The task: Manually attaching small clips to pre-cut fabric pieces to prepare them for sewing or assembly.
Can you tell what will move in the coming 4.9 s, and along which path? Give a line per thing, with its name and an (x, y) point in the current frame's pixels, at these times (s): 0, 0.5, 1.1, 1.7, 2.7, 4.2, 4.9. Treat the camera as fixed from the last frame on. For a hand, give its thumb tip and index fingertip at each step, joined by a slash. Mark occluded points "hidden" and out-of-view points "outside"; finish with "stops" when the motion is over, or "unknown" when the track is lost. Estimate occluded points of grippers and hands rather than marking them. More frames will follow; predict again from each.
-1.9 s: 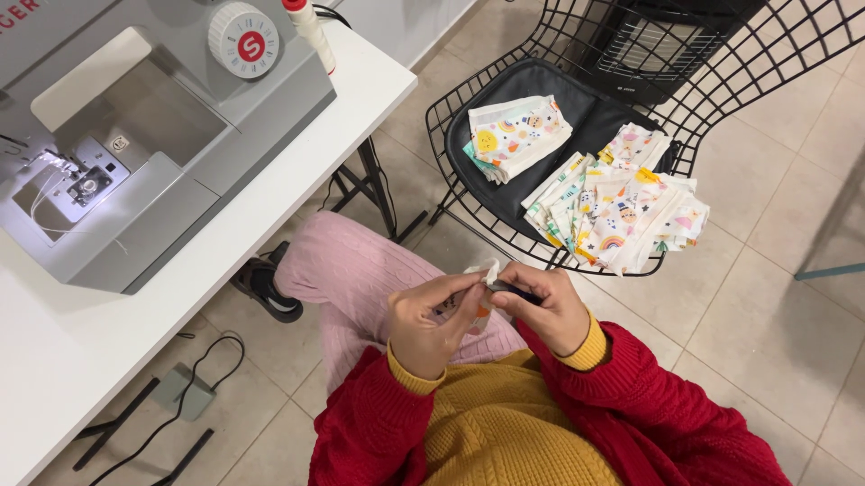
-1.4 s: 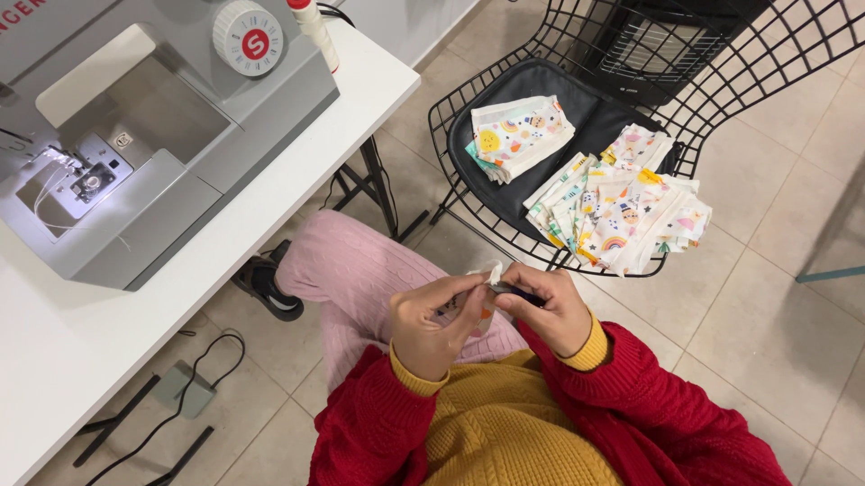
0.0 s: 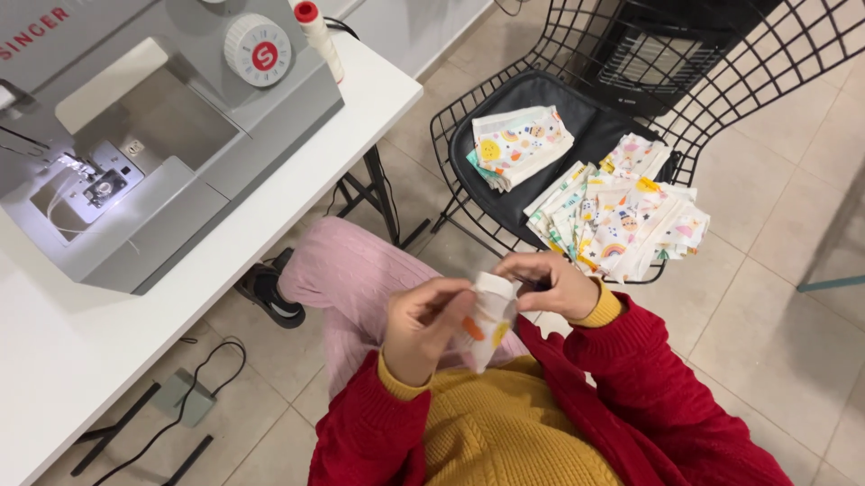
dark thread snips: (530, 286) (532, 275) (525, 260) (538, 252) (491, 291) (522, 293) (521, 90)
white fabric piece with sun print: (484, 321) (459, 285) (467, 301) (496, 276) (479, 272) (478, 276) (470, 127)
left hand: (471, 298)/(478, 289) (397, 262)/(379, 228) (461, 286)/(461, 279) (471, 284)/(472, 274) (464, 278)/(467, 265) (458, 274)/(460, 264) (432, 246)/(428, 230)
right hand: (509, 309)/(495, 280) (512, 297)/(508, 285) (500, 283)/(501, 262) (503, 264)/(505, 240) (487, 300)/(484, 302) (494, 321)/(504, 292) (494, 92)/(495, 92)

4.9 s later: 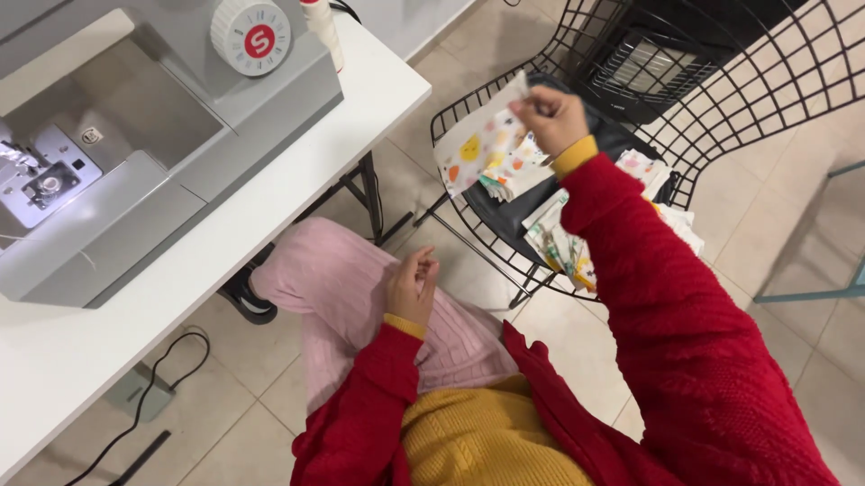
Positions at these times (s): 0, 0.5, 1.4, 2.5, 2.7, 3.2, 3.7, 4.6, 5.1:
dark thread snips: (539, 107) (609, 119) (670, 202) (681, 210) (683, 208) (595, 278) (566, 281) (540, 324) (543, 326)
white fabric piece with sun print: (481, 140) (531, 153) stops
printed fabric piece with yellow corner: (644, 254) (644, 254) (644, 254) (642, 247) (646, 245) (592, 318) (548, 348) (536, 351) (540, 354)
left hand: (435, 264)/(431, 246) (434, 270)/(431, 254) (434, 263)/(431, 250) (436, 265)/(435, 253) (434, 264)/(435, 253) (561, 313)/(550, 252) (525, 301)/(518, 291) (508, 312)/(513, 302) (519, 320)/(520, 303)
right hand: (511, 106)/(511, 106) (596, 123)/(607, 110) (652, 210)/(668, 195) (667, 211)/(676, 205) (670, 208)/(683, 200) (574, 285)/(575, 267) (536, 287)/(537, 286) (524, 336)/(529, 323) (531, 337)/(530, 331)

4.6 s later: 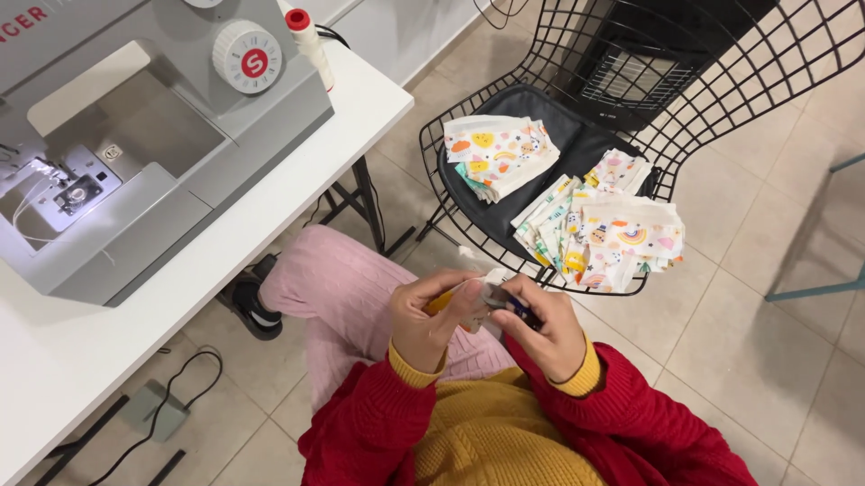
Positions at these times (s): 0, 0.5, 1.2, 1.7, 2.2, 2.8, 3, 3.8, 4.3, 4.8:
dark thread snips: (510, 302) (512, 305) (511, 305) (508, 306) (507, 305) (506, 305) (508, 306) (509, 304) (533, 285) (540, 273)
printed fabric piece with yellow corner: (476, 300) (476, 300) (477, 302) (477, 303) (478, 303) (480, 303) (481, 303) (485, 303) (480, 316) (443, 286)
left hand: (474, 287)/(480, 281) (483, 294)/(485, 280) (486, 298)/(488, 289) (488, 300)/(492, 287) (487, 302)/(490, 290) (495, 303)/(496, 293) (493, 303)/(496, 291) (497, 308)/(499, 294) (469, 291)/(476, 288) (358, 267)/(368, 265)
right hand: (495, 314)/(500, 302) (501, 314)/(502, 310) (510, 314)/(507, 324) (512, 308)/(504, 324) (514, 309)/(501, 324) (518, 306)/(497, 318) (522, 309)/(501, 320) (523, 307)/(510, 325) (514, 301)/(504, 261) (515, 289)/(517, 287)

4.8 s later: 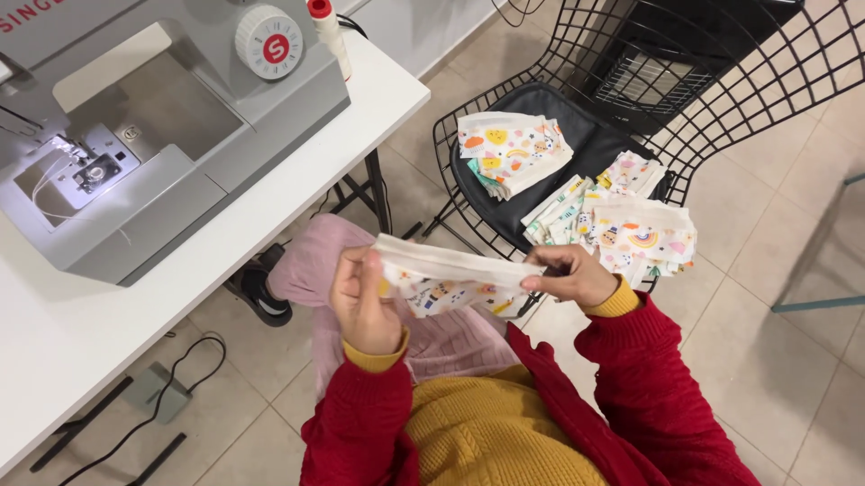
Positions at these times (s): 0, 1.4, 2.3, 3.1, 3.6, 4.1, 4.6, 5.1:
dark thread snips: (551, 271) (531, 268) (506, 309) (502, 293) (501, 294) (501, 300) (509, 299) (515, 299)
printed fabric piece with yellow corner: (453, 281) (504, 307) (486, 285) (505, 267) (505, 262) (507, 261) (513, 264) (525, 263)
left hand: (371, 257)/(381, 256) (474, 295)/(476, 287) (469, 298)/(474, 285) (480, 297)/(486, 287) (484, 287)/(487, 278) (486, 288)/(492, 278) (493, 290)/(497, 280) (500, 288)/(506, 278)
right hand: (525, 286)/(527, 285) (506, 277)/(505, 270) (490, 319)/(499, 315) (506, 295)/(490, 305) (510, 299)/(493, 309) (509, 302)/(490, 309) (522, 304)/(498, 313) (529, 304)/(513, 322)

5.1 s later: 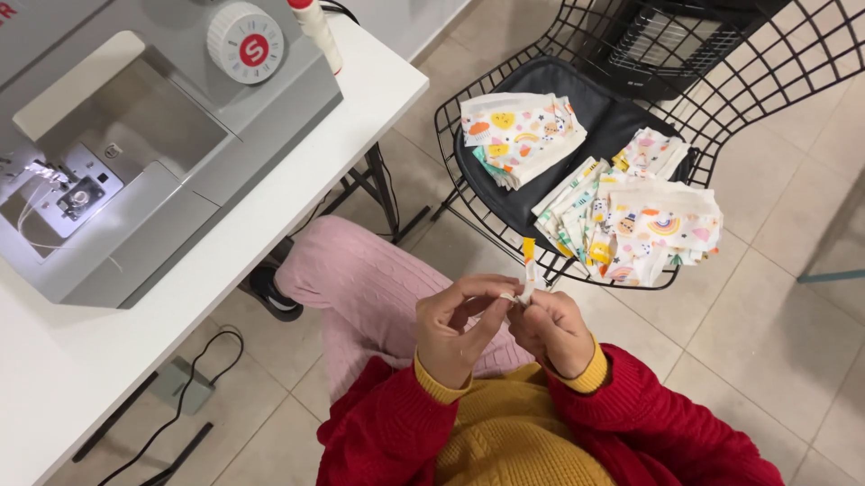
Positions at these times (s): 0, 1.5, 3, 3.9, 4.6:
dark thread snips: (522, 305) (568, 84) (626, 221) (577, 236) (530, 302)
printed fabric piece with yellow corner: (527, 279) (510, 138) (528, 142) stops
white fabric piece with rainbow print: (664, 217) (664, 217) (617, 232) (516, 273) (498, 274)
left hand: (503, 300)/(509, 289) (469, 146)/(456, 135) (515, 228)/(540, 236) (508, 291)/(505, 254) (479, 281)/(484, 271)
right hand: (535, 312)/(520, 328) (551, 87)/(567, 91) (615, 222)/(615, 200) (541, 245)/(542, 237) (515, 312)/(520, 297)

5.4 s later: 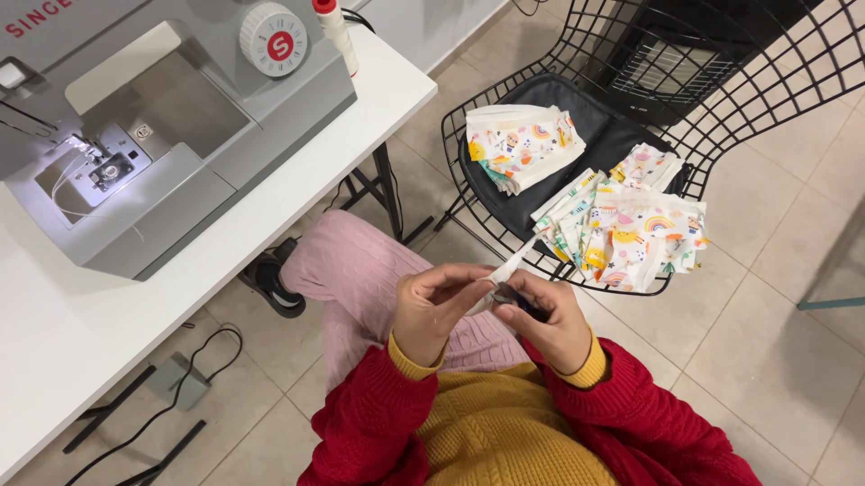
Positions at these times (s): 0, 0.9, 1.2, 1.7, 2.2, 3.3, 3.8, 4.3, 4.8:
dark thread snips: (516, 300) (511, 294) (509, 293) (511, 292) (536, 285) (537, 271) (527, 273) (520, 283) (518, 283)
white fabric piece with rainbow print: (503, 274) (510, 272) (511, 273) (515, 270) (519, 296) (501, 297) (481, 292) stops
left hand: (484, 285)/(489, 274) (493, 294)/(498, 279) (496, 296)/(497, 282) (495, 297)/(500, 282) (494, 286)/(500, 275) (488, 289)/(477, 244) (488, 281)/(487, 267) stops
right hand: (501, 309)/(494, 299) (517, 302)/(500, 310) (516, 294)/(509, 316) (516, 297)/(509, 317) (505, 306)/(513, 263) (512, 288)/(517, 271) (502, 282)/(515, 283) (501, 289)/(514, 273) (500, 289)/(509, 271)

